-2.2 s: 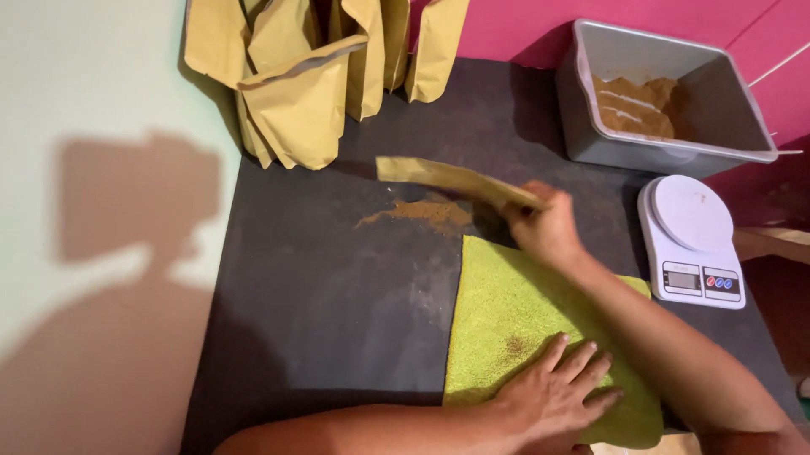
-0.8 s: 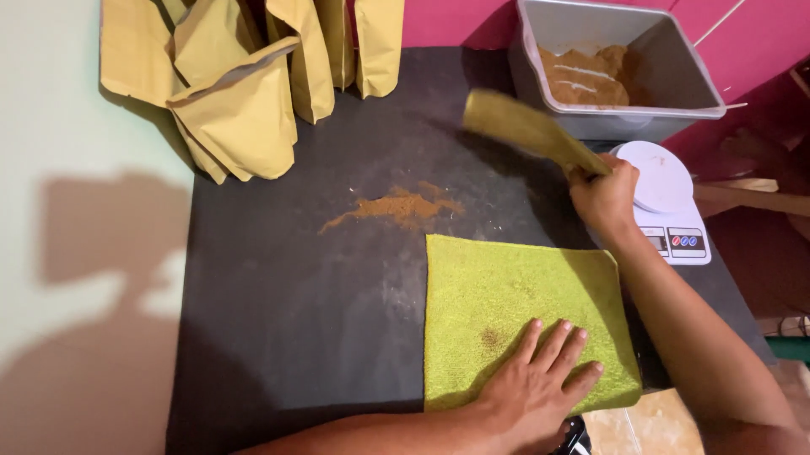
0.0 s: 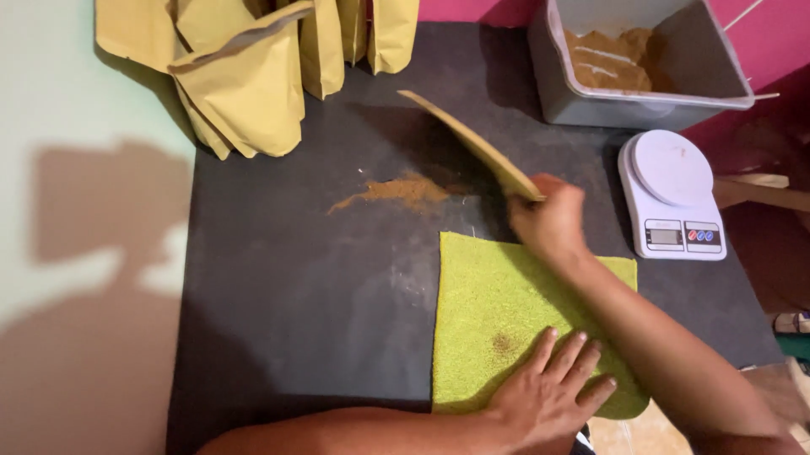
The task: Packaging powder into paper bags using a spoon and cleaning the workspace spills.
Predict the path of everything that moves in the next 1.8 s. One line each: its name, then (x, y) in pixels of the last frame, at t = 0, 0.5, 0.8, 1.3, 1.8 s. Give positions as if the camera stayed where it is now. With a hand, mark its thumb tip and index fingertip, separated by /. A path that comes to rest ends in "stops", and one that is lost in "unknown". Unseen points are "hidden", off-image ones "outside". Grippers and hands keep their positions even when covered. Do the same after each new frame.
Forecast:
flat yellow-brown paper bag: (473, 143) (475, 128) (449, 151) (585, 166) (590, 189)
left hand: (580, 398)/(610, 378) (575, 412)/(615, 379) (579, 408)/(616, 377) (603, 423)/(628, 373) (608, 415)/(627, 372)
right hand: (515, 191)/(516, 194) (504, 186)/(517, 197) (524, 176)/(528, 188) (587, 177)/(591, 196) (575, 185)/(579, 205)

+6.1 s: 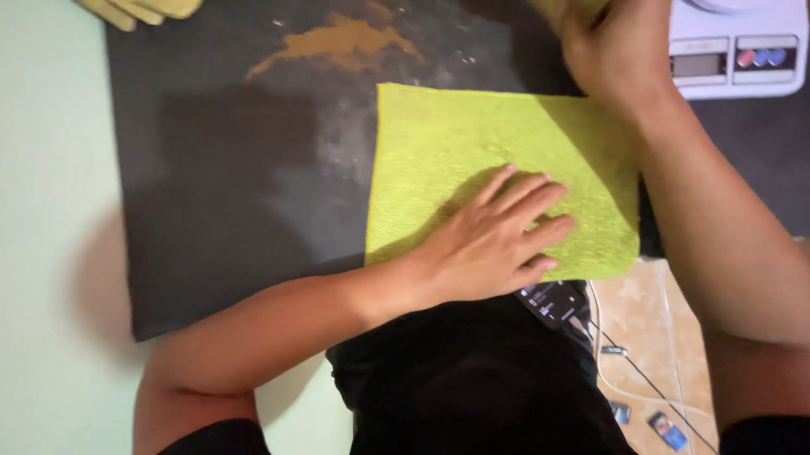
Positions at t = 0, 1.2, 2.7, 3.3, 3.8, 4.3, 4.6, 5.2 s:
flat yellow-brown paper bag: (563, 10) outside outside outside outside outside outside outside
left hand: (555, 263)/(568, 220) (553, 273)/(578, 215) (558, 272)/(582, 216) (557, 272)/(580, 214) (562, 301)/(581, 210) (554, 299)/(570, 214) stops
right hand: outside/(600, 23) (550, 5)/(599, 45) outside/(592, 34) outside/(578, 24) (527, 10)/(533, 54) (436, 21)/(474, 33) (416, 18)/(446, 33) (371, 7)/outside

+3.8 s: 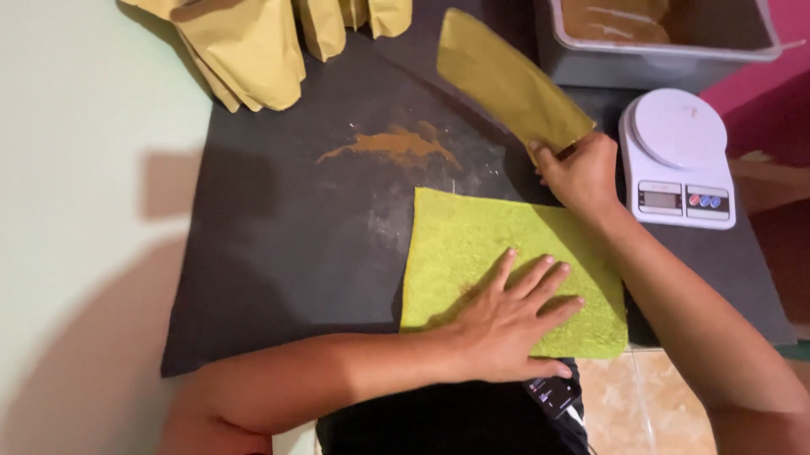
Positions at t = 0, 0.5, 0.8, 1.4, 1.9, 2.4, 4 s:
flat yellow-brown paper bag: (510, 86) (463, 74) (436, 74) (388, 71) (362, 92) (362, 101) (295, 148)
left hand: (571, 375)/(584, 297) (561, 376)/(573, 300) (559, 374)/(573, 305) (560, 374)/(576, 303) (558, 374)/(578, 303) (559, 375)/(576, 300) (559, 362)/(580, 313)
right hand: (539, 145)/(542, 174) (469, 141)/(497, 153) (456, 137)/(477, 151) (423, 125)/(438, 105) (406, 135)/(427, 125) (406, 143)/(428, 135) (342, 137)/(334, 137)

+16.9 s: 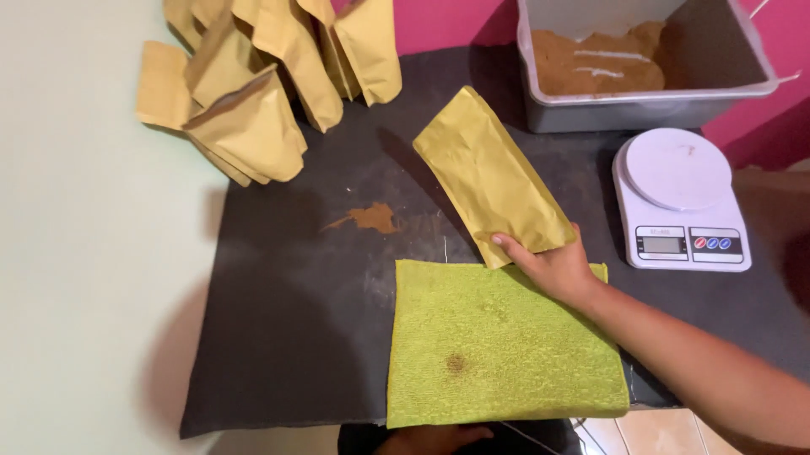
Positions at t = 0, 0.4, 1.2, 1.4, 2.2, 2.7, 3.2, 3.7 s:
flat yellow-brown paper bag: (491, 177) (498, 172) (489, 172) (486, 184) (485, 203) (508, 193) (485, 186) (503, 208)
right hand: (482, 236)/(506, 227) (492, 234)/(516, 210) (491, 231)/(512, 215) (491, 239)/(508, 213) (488, 239)/(504, 206) (504, 218)/(539, 231) (511, 238)/(531, 247) (525, 236)/(535, 249)

